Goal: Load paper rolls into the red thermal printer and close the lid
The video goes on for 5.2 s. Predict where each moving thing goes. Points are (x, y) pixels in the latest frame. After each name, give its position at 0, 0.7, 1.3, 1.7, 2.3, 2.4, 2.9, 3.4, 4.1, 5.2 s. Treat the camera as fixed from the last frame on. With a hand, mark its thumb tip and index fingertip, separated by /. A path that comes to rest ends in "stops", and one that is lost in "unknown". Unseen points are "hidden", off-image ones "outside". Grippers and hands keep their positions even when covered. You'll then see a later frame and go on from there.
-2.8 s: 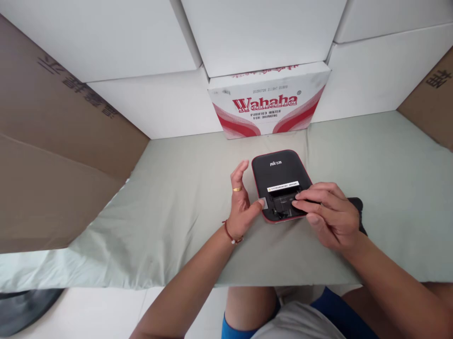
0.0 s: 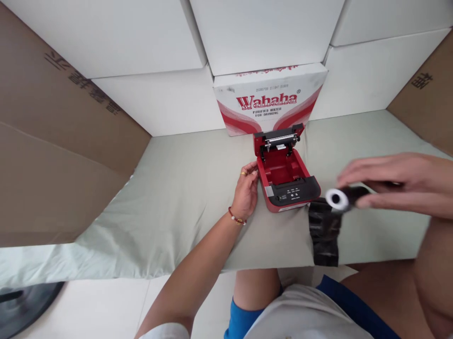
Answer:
black paper roll with white core: (325, 195) (281, 171) (282, 174) (282, 174) (282, 174) (282, 174) (282, 174) (282, 174) (279, 173) hidden
left hand: (258, 170)/(256, 164) (282, 202)/(291, 187) (297, 217)/(304, 198) (293, 211)/(300, 195) (261, 187)/(266, 174) (262, 185)/(266, 173) (257, 178)/(243, 156) (272, 189)/(246, 159) (255, 190)/(241, 189) (260, 181)/(249, 186)

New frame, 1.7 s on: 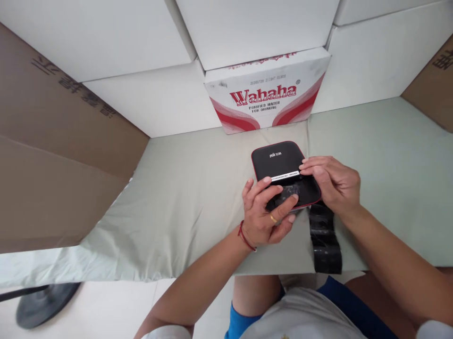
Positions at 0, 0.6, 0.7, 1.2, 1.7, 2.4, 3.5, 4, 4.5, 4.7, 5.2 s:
black paper roll with white core: (322, 218) (322, 218) (322, 218) (322, 218) (322, 218) (322, 218) (322, 218) (324, 214) (298, 182) (288, 170) (277, 171)
black paper roll with white core: (280, 176) (280, 176) (280, 176) (280, 176) (280, 176) (276, 174) hidden (351, 201) stops
left hand: (290, 217)/(297, 200) (255, 192)/(260, 177) (255, 189)/(260, 175) (251, 181)/(237, 157) (268, 193)/(241, 160) (251, 193)/(237, 192) (256, 183)/(244, 189) (254, 184)/(245, 183) (254, 185)/(246, 181) (254, 188)/(248, 181) (259, 182)/(250, 172)
right hand: (315, 169)/(300, 177) (314, 171)/(300, 180) (313, 175)/(298, 174) (310, 195)/(295, 198) (302, 199)/(293, 201) (285, 171)/(281, 172) unknown

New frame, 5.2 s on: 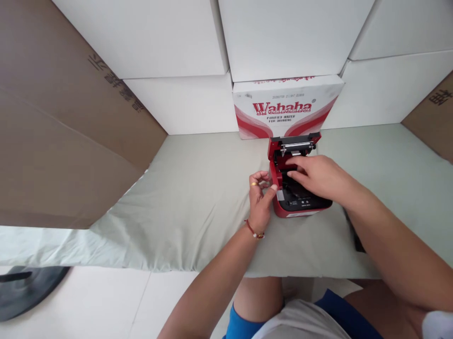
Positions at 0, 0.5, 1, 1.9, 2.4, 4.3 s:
red thermal printer with black lid: (296, 171) (296, 171) (298, 175) (301, 178) stops
black paper roll with white core: (292, 175) (295, 177) (295, 177) hidden hidden (345, 202)
left hand: (275, 183)/(266, 174) (309, 214)/(318, 205) (305, 212)/(315, 206) (282, 197)/(282, 175) (279, 190)/(257, 161) (261, 182)/(262, 173)
right hand: (293, 172)/(286, 168) (322, 214)/(311, 202) (310, 143)/(294, 143) (319, 187)/(303, 183) (326, 210)/(313, 205) (344, 195)/(342, 192)

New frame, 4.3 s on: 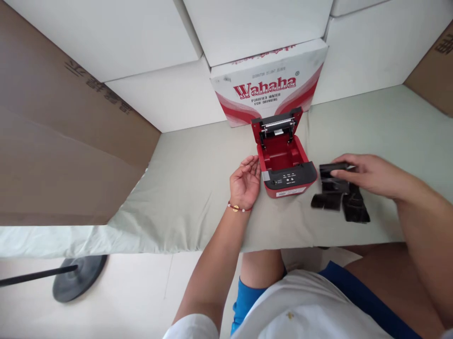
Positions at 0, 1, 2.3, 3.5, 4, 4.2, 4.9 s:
black paper roll with white core: (355, 200) (321, 165) (284, 160) (284, 160) (284, 160) (284, 160) (292, 148)
left hand: (251, 167)/(251, 158) (253, 168)/(250, 165) (285, 191)/(293, 183) (261, 172)/(245, 150) (267, 172)/(242, 146) (266, 173)/(256, 152) (264, 175)/(258, 153)
right hand: (331, 168)/(333, 166) (313, 162)/(311, 153) (303, 138)/(288, 143) (306, 178)/(296, 182) (301, 183)/(295, 183) (294, 161)/(297, 174) (296, 151)/(289, 148)

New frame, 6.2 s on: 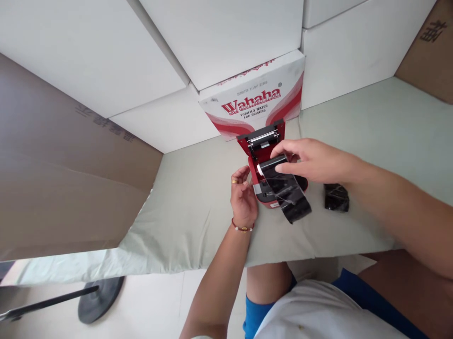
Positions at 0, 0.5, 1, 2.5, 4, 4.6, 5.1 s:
red thermal printer with black lid: (269, 160) (269, 160) (269, 160) (269, 160) (273, 168) (273, 169) (269, 164)
left hand: (247, 181)/(245, 171) (283, 206)/(283, 190) (285, 203)/(284, 190) (280, 200)/(281, 189) (277, 209)/(278, 191) (257, 190)/(250, 174) (258, 185)/(245, 159)
right hand: (278, 167)/(271, 162) (277, 161)/(269, 161) (274, 156)/(267, 159) (273, 159)/(272, 163) (296, 171)/(279, 170) (296, 178)/(280, 172) (298, 195)/(284, 191)

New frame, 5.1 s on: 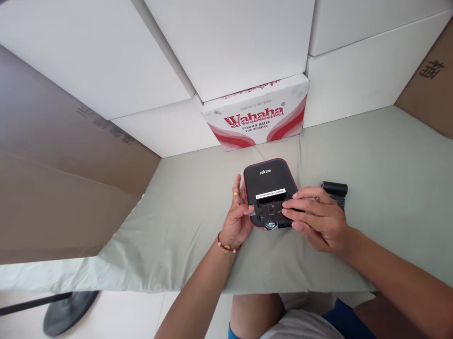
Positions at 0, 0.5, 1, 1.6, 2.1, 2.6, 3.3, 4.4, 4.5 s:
black paper roll with white core: hidden (268, 187) (265, 188) (317, 175) (306, 238) stops
black paper roll with white core: (335, 191) (335, 191) (335, 191) (335, 191) (335, 190) (310, 189) (269, 187) hidden hidden
left hand: (253, 204)/(242, 174) (252, 203)/(242, 175) (246, 194)/(228, 207) (239, 194)/(233, 202) (244, 206)/(229, 212) (245, 207)/(239, 209) (273, 226)/(279, 217) (277, 227)/(285, 219) (276, 227)/(285, 218)
right hand: (294, 221)/(279, 216) (275, 191)/(281, 202) (271, 185)/(269, 184) (318, 174)/(321, 171) (332, 186)/(328, 182) unknown

